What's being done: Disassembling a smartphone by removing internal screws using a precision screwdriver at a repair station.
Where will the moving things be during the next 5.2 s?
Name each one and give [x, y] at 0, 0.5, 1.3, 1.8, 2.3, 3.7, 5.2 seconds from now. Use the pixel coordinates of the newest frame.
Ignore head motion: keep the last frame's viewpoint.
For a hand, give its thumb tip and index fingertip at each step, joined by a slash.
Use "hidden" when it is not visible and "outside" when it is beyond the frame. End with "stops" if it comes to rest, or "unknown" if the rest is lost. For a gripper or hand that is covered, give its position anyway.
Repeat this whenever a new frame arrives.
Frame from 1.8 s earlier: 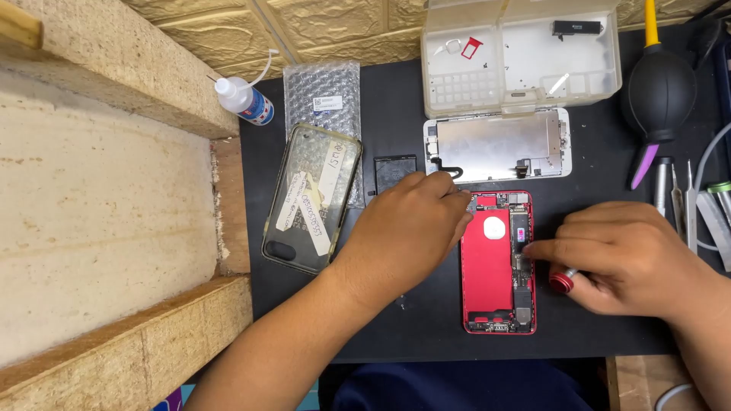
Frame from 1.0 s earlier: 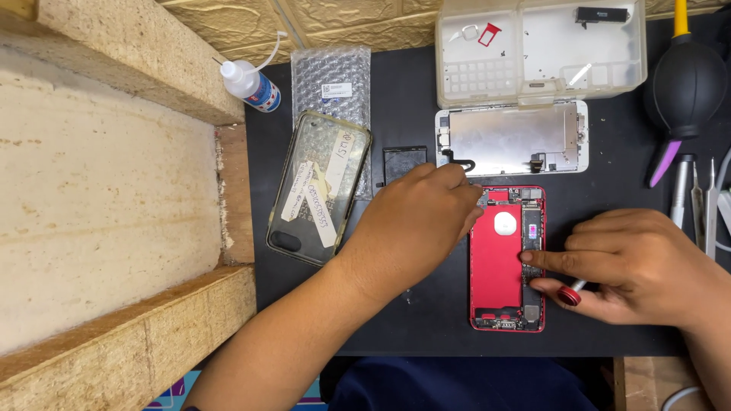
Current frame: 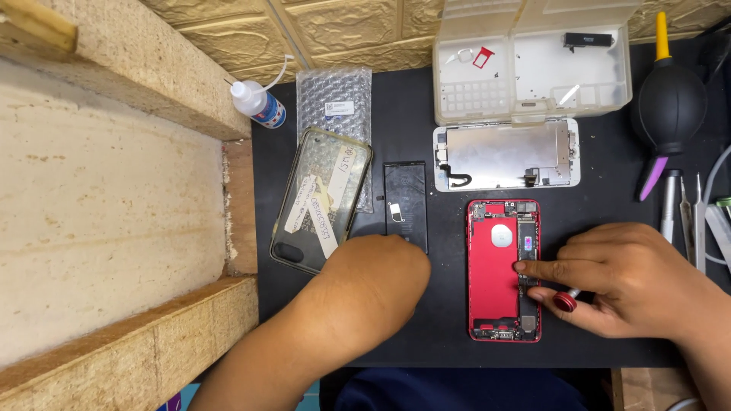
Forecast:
precision screwdriver with red cap: [570, 297] [600, 288] [634, 234] [613, 235] [608, 234] [662, 212] [666, 200]
black phone battery: [405, 205] [405, 205] [405, 205] [412, 177] [396, 165] [399, 172] [399, 172]
left hand: [382, 287]/[392, 299] [423, 271]/[435, 275] [434, 221]/[437, 225] [424, 209]/[420, 198] [410, 211]/[410, 193] [404, 229]/[413, 239] [470, 219]/[448, 231]
right hand: [535, 296]/[516, 272] [563, 269]/[553, 255] [646, 241]/[611, 216] [620, 246]/[587, 219] [616, 245]/[583, 220] [706, 224]/[653, 202] [697, 205]/[671, 193]

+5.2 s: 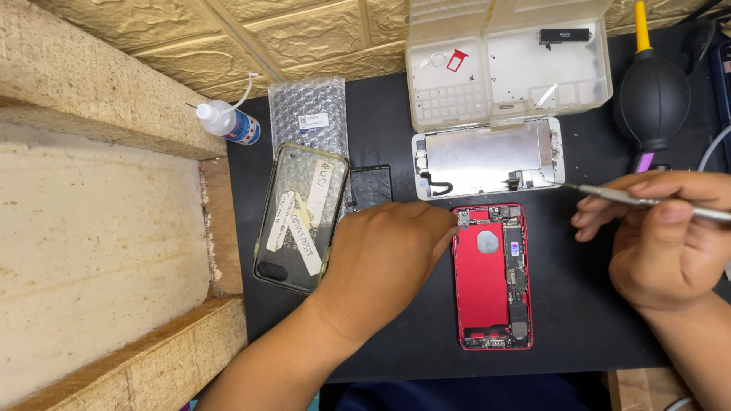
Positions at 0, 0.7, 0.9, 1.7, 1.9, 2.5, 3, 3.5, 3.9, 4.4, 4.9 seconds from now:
precision screwdriver with red cap: [645, 202] [642, 205] [652, 203] [672, 161] [665, 174] [669, 168] [662, 174] [644, 171] [623, 177] [624, 174] [626, 190]
left hand: [448, 230]/[425, 244] [454, 246]/[432, 251] [429, 242]/[417, 254] [455, 251]/[454, 228] [455, 248]/[454, 230] [458, 254]/[454, 233] [459, 258]/[458, 235] [458, 256]/[454, 234] [459, 255]/[451, 239] [459, 255]/[457, 232] [458, 253]/[443, 244]
right hand: [676, 207]/[650, 194] [676, 215]/[650, 201] [689, 218]/[675, 203] [691, 166]/[691, 160] [681, 165]/[662, 167] [677, 151]/[643, 182] [688, 166]/[662, 164] [660, 156]/[637, 165] [636, 161]/[609, 174] [637, 154]/[613, 170] [623, 182]/[616, 185]

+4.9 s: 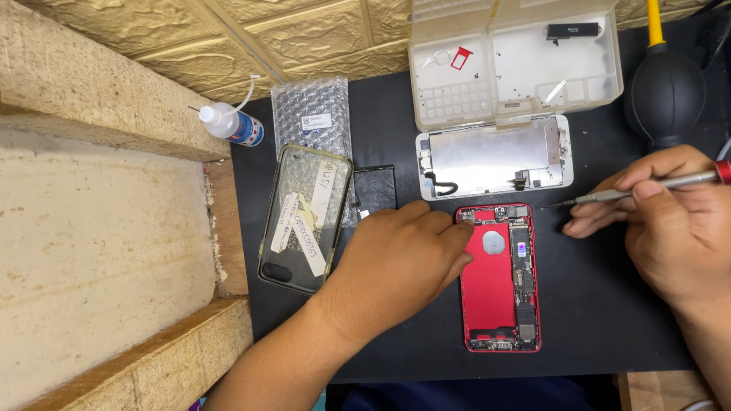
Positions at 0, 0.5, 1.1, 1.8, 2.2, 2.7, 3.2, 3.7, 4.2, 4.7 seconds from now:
precision screwdriver with red cap: [640, 190] [638, 184] [641, 183] [641, 182] [642, 187] [647, 191] [647, 192] [649, 195] [648, 210] [637, 202]
open red phone housing: [499, 279] [499, 279] [499, 279] [499, 279] [499, 279] [499, 280] [495, 293] [496, 284] stops
left hand: [464, 255]/[449, 245] [464, 257]/[457, 225] [464, 255]/[457, 226] [461, 257]/[453, 235] [464, 257]/[460, 221] [458, 263]/[435, 271] [461, 273]/[439, 271] [449, 265]/[448, 265] [448, 258]/[449, 263] [493, 246]/[506, 242]
right hand: [637, 181]/[629, 184] [639, 170]/[626, 180] [643, 162]/[628, 179] [647, 165]/[635, 174] [622, 187]/[643, 174] [617, 191]/[639, 181] [619, 192]/[640, 182] [624, 200]/[636, 185] [620, 208]/[646, 195] [599, 210]/outside

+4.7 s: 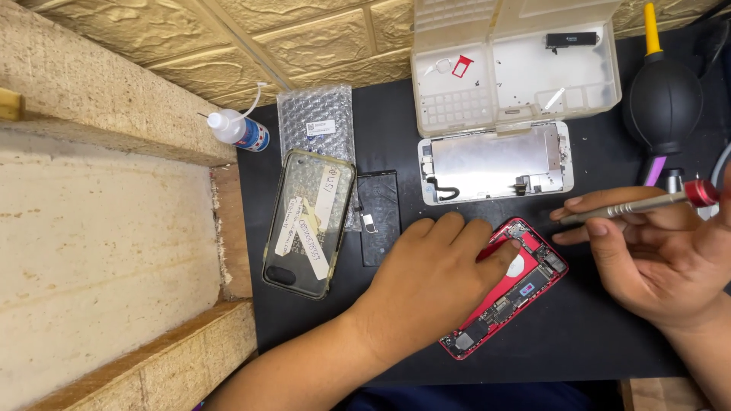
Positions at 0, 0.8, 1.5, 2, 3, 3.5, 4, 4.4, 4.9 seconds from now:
precision screwdriver with red cap: [634, 207] [624, 197] [620, 203] [607, 210] [608, 203] [604, 207] stops
left hand: [492, 250]/[505, 246] [483, 250]/[505, 231] [485, 253]/[511, 240] [477, 256]/[511, 240] [482, 250]/[511, 240] [499, 256]/[518, 241] [491, 258]/[515, 241] [488, 258]/[513, 244] [493, 251]/[508, 244]
right hand: [598, 215]/outside [602, 213]/[704, 145] [597, 219]/[694, 160] [580, 227]/[668, 180] [589, 218]/[679, 157] [584, 223]/[670, 169] [574, 227]/[657, 181] [574, 229]/[661, 187] [573, 226]/[657, 180]

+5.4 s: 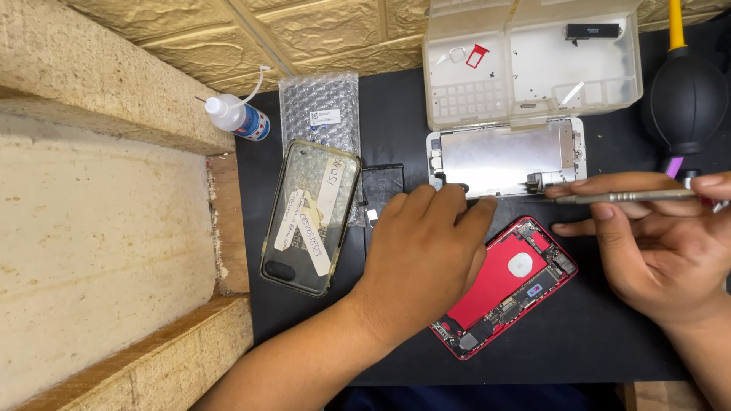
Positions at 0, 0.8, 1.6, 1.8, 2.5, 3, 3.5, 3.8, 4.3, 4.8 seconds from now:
precision screwdriver with red cap: [623, 198] [614, 196] [646, 194] [667, 191] [662, 187] [664, 186] [673, 181] [670, 186] [665, 190] [659, 195]
left hand: [479, 233]/[487, 201] [479, 235]/[519, 202] [485, 227]/[490, 210] [482, 234]/[477, 226] [437, 242]/[423, 254] [420, 241]/[425, 263] [422, 237]/[432, 255] [437, 235]/[449, 251] [476, 256]/[455, 263] [466, 281]/[460, 271]
right hand: [601, 203]/[588, 186] [589, 206]/[669, 195] [637, 194]/[619, 180] [652, 189]/[639, 178] [647, 186]/[639, 173] [640, 185]/[635, 176] [654, 176]/[651, 170] [647, 182]/[646, 176] [639, 186]/[636, 182] [632, 190]/[629, 191]

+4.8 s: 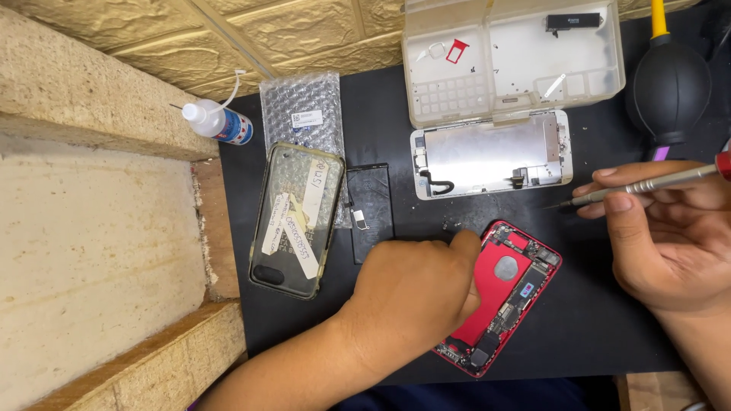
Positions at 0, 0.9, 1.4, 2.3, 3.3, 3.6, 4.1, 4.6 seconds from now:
precision screwdriver with red cap: [642, 187] [631, 230] [561, 270] [554, 277] [557, 272] [565, 278] [597, 298] [595, 292]
open red phone housing: [493, 299] [484, 299] [481, 298] stops
shiny silver camera cover plate: [360, 219] [360, 219] [360, 219] [360, 219] [377, 212] [382, 209] [519, 245] [533, 240]
left hand: [453, 279]/[447, 269] [449, 285]/[443, 269] [450, 286]/[446, 266] [451, 269]/[430, 258] [332, 233]/[348, 235] [352, 220]/[360, 234] [509, 227]/[495, 254] [525, 243]/[517, 230]
right hand: [615, 184]/[613, 184] [634, 222]/[611, 203] [525, 244]/[514, 226] [527, 261]/[506, 228] [525, 258]/[512, 237] [522, 252]/[518, 228] [525, 259]/[541, 239] [549, 235]/[551, 233]

